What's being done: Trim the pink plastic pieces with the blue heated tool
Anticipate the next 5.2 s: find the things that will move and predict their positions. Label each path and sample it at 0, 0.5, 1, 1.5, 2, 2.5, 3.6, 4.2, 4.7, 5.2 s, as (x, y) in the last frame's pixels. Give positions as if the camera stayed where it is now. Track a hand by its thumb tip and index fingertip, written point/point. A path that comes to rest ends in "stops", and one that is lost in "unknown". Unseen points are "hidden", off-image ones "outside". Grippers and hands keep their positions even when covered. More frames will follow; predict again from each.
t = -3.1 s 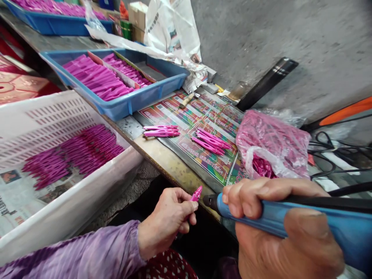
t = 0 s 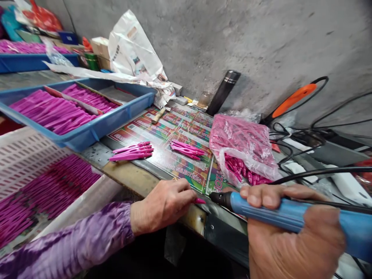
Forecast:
blue heated tool: (299, 217) (295, 222) (293, 222) (305, 207) (302, 199) (301, 220) (302, 227) (297, 222) (302, 228) (307, 231)
left hand: (192, 199)/(193, 202) (192, 200)/(187, 208) (192, 203)/(197, 201) (190, 206)/(197, 201) (191, 205)/(197, 203) (193, 206)/(193, 206) (189, 205)/(191, 208) (190, 204)/(197, 199) stops
right hand: (308, 200)/(291, 200) (357, 216)/(299, 206) (346, 212)/(295, 205) (296, 188)/(286, 189) (279, 178)/(271, 179) (324, 207)/(290, 201) outside/(301, 209) outside/(294, 204) outside/(309, 211) outside/(308, 211)

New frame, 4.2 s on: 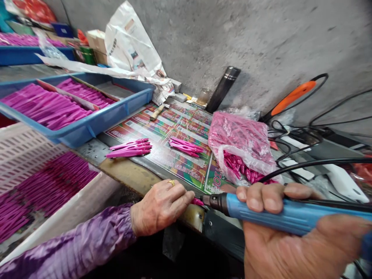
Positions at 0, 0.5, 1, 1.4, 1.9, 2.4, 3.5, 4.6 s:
blue heated tool: (296, 217) (301, 223) (306, 226) (303, 227) (308, 230) (308, 228) (322, 278) (258, 267)
pink plastic piece: (196, 201) (197, 203) (197, 202) (196, 202) (196, 203) (198, 204) (175, 213) (177, 217)
left hand: (189, 200)/(195, 196) (189, 201)/(196, 197) (188, 200)/(195, 197) (188, 201)/(194, 199) (188, 201)/(194, 200) (188, 202)/(196, 198) (183, 218)/(181, 223) (186, 221)/(177, 225)
right hand: outside/(294, 199) outside/(308, 206) outside/(307, 206) outside/(308, 207) outside/(314, 216) outside/(307, 211) unknown

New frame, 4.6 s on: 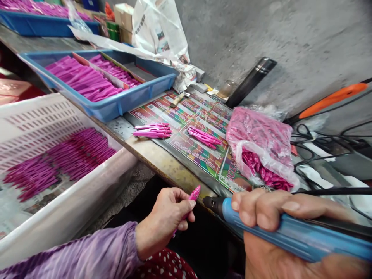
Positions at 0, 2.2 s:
blue heated tool: (296, 236) (289, 200)
left hand: (202, 201)/(191, 204) (194, 201)/(191, 205)

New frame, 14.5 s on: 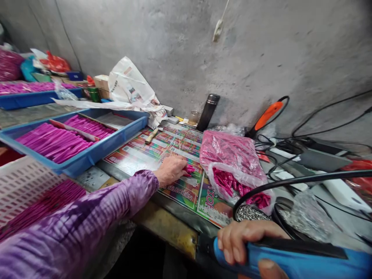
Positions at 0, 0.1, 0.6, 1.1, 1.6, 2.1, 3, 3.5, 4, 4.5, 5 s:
blue heated tool: (294, 262) (298, 259) (271, 191) (257, 182) (271, 192) (274, 201) (278, 204) (263, 207) (272, 217) (284, 231) (294, 254)
pink plastic piece: hidden hidden (182, 174) (178, 181) (189, 196) (194, 199) (195, 199) (198, 202) (196, 199) (198, 202) (191, 205)
left hand: (185, 172)/(184, 171) (184, 173)/(184, 171) (181, 177)/(182, 176) (178, 186)/(180, 185) (187, 197)/(191, 197) (189, 199)/(188, 199) (192, 199)/(192, 200) (193, 202)/(190, 202) (192, 200)/(189, 202) (190, 200)/(191, 203) (190, 207)/(193, 209)
right hand: (268, 256)/(248, 236) (274, 249)/(251, 233) (232, 174)/(240, 178) (224, 166)/(235, 170) (240, 173)/(244, 178) (265, 182)/(248, 183) (270, 186)/(251, 189) (275, 199)/(257, 195) unknown

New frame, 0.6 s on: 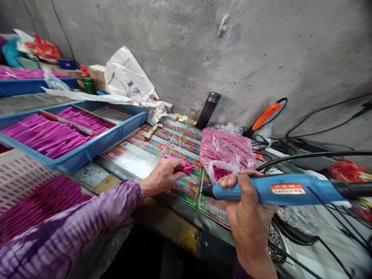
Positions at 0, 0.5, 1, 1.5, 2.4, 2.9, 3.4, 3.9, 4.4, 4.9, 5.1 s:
blue heated tool: (276, 190) (261, 181) (276, 191) (280, 199) (284, 202) (266, 205) (276, 215) (290, 228) (303, 251) outside outside
pink plastic piece: (183, 171) (179, 179) (190, 193) (195, 196) (196, 196) (198, 199) (196, 196) (198, 200) (193, 202) (176, 226) (172, 236)
left hand: (182, 174)/(183, 174) (179, 184)/(180, 182) (188, 194)/(191, 194) (189, 196)/(189, 196) (192, 196)/(192, 197) (193, 199)/(190, 199) (192, 198)/(189, 199) (190, 198)/(191, 200) (192, 204)/(195, 206) (184, 234)/(182, 234) (181, 244)/(178, 242)
right hand: (238, 173)/(244, 177) (229, 165)/(238, 169) (246, 172)/(248, 177) (273, 181)/(253, 182) (276, 185)/(256, 187) (278, 197)/(260, 193) unknown

